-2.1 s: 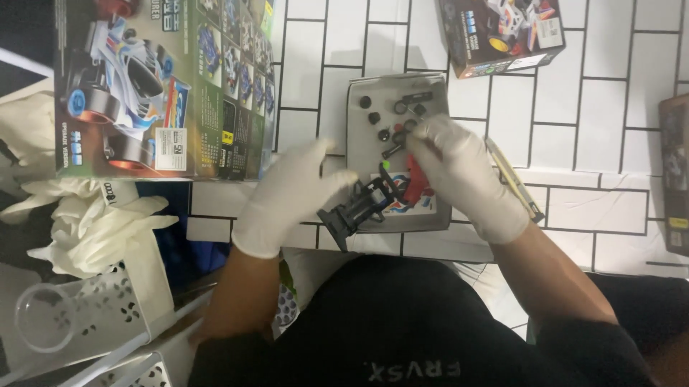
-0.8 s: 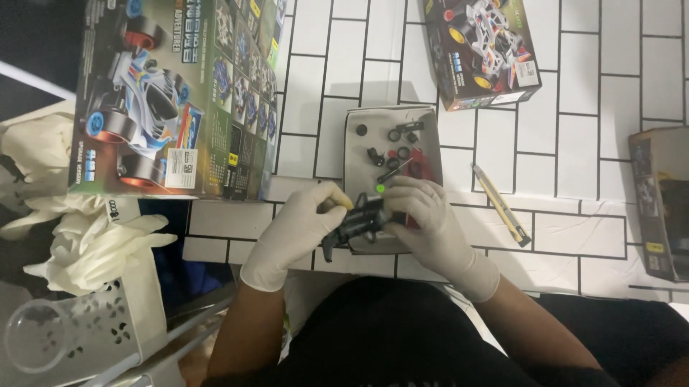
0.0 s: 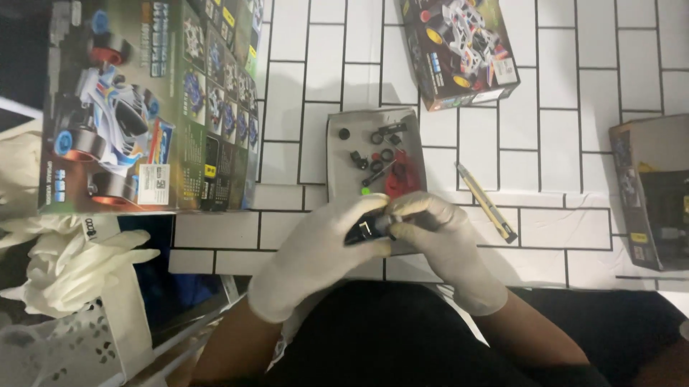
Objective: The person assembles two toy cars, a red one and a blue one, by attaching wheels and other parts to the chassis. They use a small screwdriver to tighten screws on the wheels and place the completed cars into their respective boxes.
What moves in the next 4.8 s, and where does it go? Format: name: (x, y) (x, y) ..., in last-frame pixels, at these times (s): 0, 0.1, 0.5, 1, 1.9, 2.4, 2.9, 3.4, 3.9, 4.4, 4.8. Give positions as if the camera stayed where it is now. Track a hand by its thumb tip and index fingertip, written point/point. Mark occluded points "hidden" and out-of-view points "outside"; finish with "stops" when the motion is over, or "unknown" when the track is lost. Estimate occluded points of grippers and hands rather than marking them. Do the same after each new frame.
black toy car chassis: (368, 228) (374, 226) (356, 241) stops
small toy motor: (385, 217) (385, 214) (357, 187) (358, 198) (367, 202) (359, 178) (359, 176) (358, 175) (364, 190) (360, 186) (358, 182)
yellow utility knife: (486, 201) (486, 201) (475, 191) (417, 204) (397, 211) (387, 195) (380, 194) (414, 209) (396, 215) (392, 210) (374, 204)
left hand: (393, 246)/(385, 202) (395, 227)/(390, 201) (357, 185)/(370, 181) (360, 177)/(379, 197) (364, 189)/(409, 188) (356, 154)/(386, 162) (368, 144)/(388, 161) (365, 179)/(378, 174) (357, 184)/(381, 190) (356, 172)/(372, 181) (348, 165)/(368, 171)
right hand: (383, 234)/(392, 217) (391, 223)/(397, 206) (472, 201)/(487, 182) (416, 217)/(412, 197) (411, 224)/(399, 201) (378, 202)/(369, 190) (374, 195)/(370, 183) (418, 229)/(403, 199) (402, 235)/(386, 204) (395, 225)/(378, 195) (365, 210)/(361, 195)

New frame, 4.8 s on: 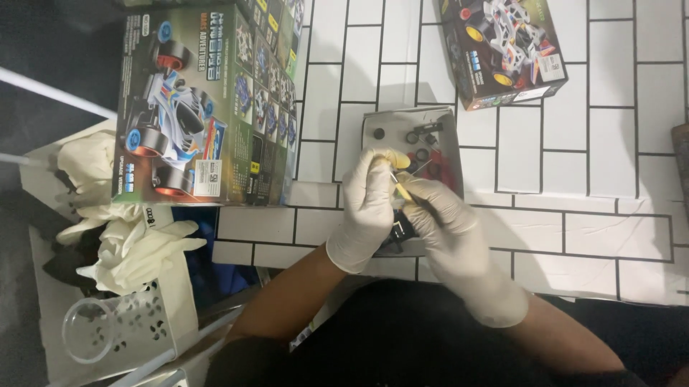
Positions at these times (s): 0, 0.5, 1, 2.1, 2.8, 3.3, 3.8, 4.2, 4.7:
black toy car chassis: (398, 229) (398, 229) (398, 229) (398, 229) (398, 229) (398, 229) (398, 229) (398, 229) (391, 214)
small toy motor: (392, 174) (388, 170) (392, 180) (406, 216) (393, 187) (396, 175) (397, 166) (398, 173) (398, 173)
yellow utility knife: (408, 196) (413, 198) (419, 202) (428, 229) (411, 212) (415, 194) (519, 190) (511, 182) (520, 202)
left hand: (383, 157)/(402, 163) (385, 152)/(404, 159) (391, 161)/(410, 163) (420, 228)/(418, 207) (405, 185)/(409, 174) (408, 172)/(411, 168) (391, 167)/(399, 137) (362, 221)/(336, 228) (359, 195)/(359, 204)
right hand: (398, 202)/(395, 187) (400, 201)/(397, 184) (411, 209)/(403, 193) (446, 251)/(433, 225) (407, 218)/(409, 204) (417, 204)/(415, 188) (517, 199)/(514, 181) (525, 192)/(521, 181) (454, 219)/(448, 187)

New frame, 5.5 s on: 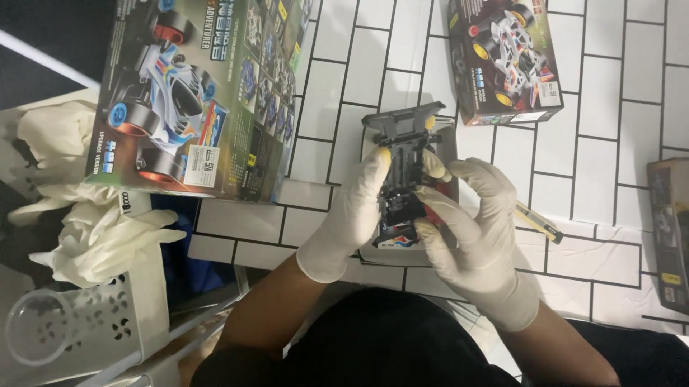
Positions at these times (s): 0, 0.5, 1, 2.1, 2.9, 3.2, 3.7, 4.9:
black toy car chassis: (402, 172) (401, 172) (372, 165) (393, 184) (391, 182) (389, 182) (386, 183) (377, 166)
left hand: (390, 183)/(391, 148) (381, 173)/(390, 145) (352, 135)/(398, 156) (386, 195)/(382, 163) (368, 186)/(374, 150) (375, 186)/(376, 151) (375, 181)/(377, 148) (367, 151)/(394, 114)
right hand: (420, 217)/(422, 189) (417, 202)/(412, 194) (420, 203)/(413, 190) (391, 199)/(391, 199) (394, 207)/(387, 201) (381, 208)/(387, 201) (382, 200)/(388, 204) (397, 196)/(396, 205)

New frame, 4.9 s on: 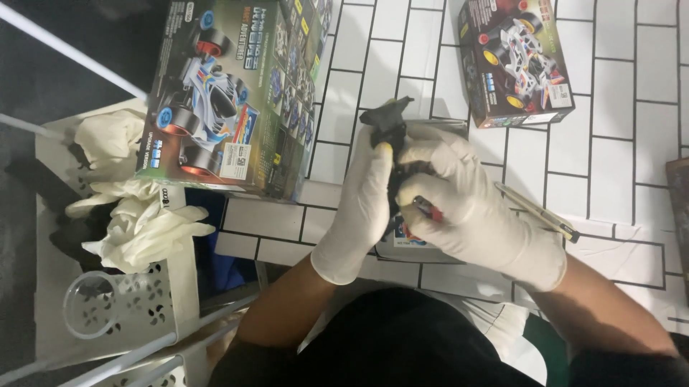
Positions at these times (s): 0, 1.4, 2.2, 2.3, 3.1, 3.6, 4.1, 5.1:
black toy car chassis: (393, 156) (458, 173) (458, 173) (458, 173) (458, 173) (458, 173) hidden hidden
box tray with red car parts: (422, 191) (435, 193) (460, 193) (465, 192) (364, 164) (411, 165) hidden hidden
green Mars Adventurer box lid: hidden hidden hidden hidden (472, 185) (506, 187) (435, 136) (428, 159)
left hand: (383, 143)/(408, 113) (393, 210)/(382, 178) (410, 200)/(409, 187) (412, 201)/(412, 188) (333, 180)/(326, 160) (373, 185)/(364, 163) (422, 227)/(380, 152) (403, 248)/(376, 201)
right hand: (411, 189)/(410, 197) (477, 202)/(485, 210) (508, 198)/(517, 202) (512, 201)/(521, 205) (402, 198)/(402, 174) (508, 210)/(500, 199) (516, 193)/(507, 150) (473, 204)/(482, 177)

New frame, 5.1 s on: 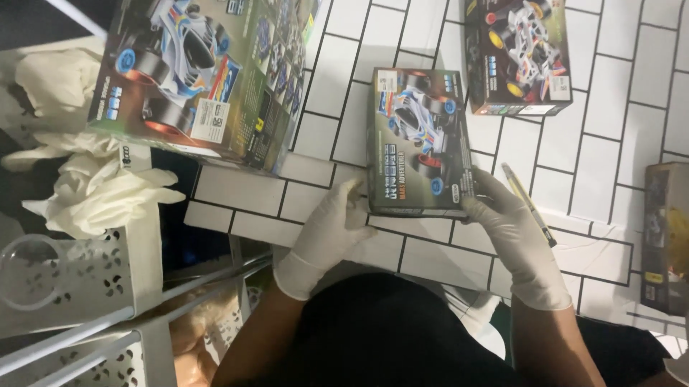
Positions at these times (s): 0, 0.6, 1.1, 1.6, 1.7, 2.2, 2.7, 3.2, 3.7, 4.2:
green Mars Adventurer box lid: (419, 141) (427, 142) (434, 143) (436, 141) (436, 141) (431, 145) (433, 139) (430, 138) (429, 141) (351, 87)
left hand: (384, 232)/(360, 181) (384, 210)/(369, 195) (389, 217)/(391, 178) (393, 219)/(396, 183) (391, 219)/(396, 183) (400, 221)/(398, 183) (393, 218)/(385, 212) (380, 218)/(379, 182) (401, 220)/(404, 172) (312, 195)/(250, 138)
right hand: (461, 191)/(472, 164) (464, 195)/(457, 172) (480, 196)/(471, 176) (477, 197)/(482, 167) (477, 199)/(481, 173) (461, 208)/(482, 175) (406, 216)/(386, 194) (398, 223)/(379, 190) (434, 219)/(463, 157) (369, 221)/(411, 150)

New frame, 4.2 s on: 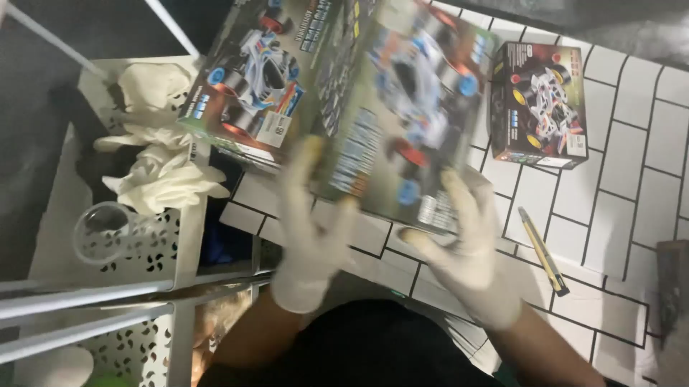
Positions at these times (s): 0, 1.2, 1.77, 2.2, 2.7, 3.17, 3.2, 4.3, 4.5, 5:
green Mars Adventurer box lid: (404, 113) (252, 40) (252, 40) (252, 40) hidden hidden hidden hidden hidden hidden
dark red toy car box: (538, 104) (540, 100) (468, 128) (469, 94) (233, 48) (221, 24) (224, 20) (170, 34) stops
box tray with blue car: hidden hidden hidden hidden hidden hidden hidden outside outside (611, 86)
left hand: (359, 197)/(318, 141) (375, 245)/(376, 156) (454, 192)/(433, 127) (425, 179)/(398, 105) (146, 95)/(135, 57) (141, 43)/(132, 18) (145, 38)/(134, 14) (347, 146)/(354, 128) (350, 154)/(356, 139) (362, 168)/(366, 153)
right hand: (398, 235)/(446, 174) (532, 102)/(571, 76) (473, 158)/(490, 153) (472, 186)/(514, 144) (264, 157)/(314, 76) (229, 108)/(280, 45) (230, 103)/(279, 41) (603, 99)/(636, 90) outside (549, 131)/(556, 118)

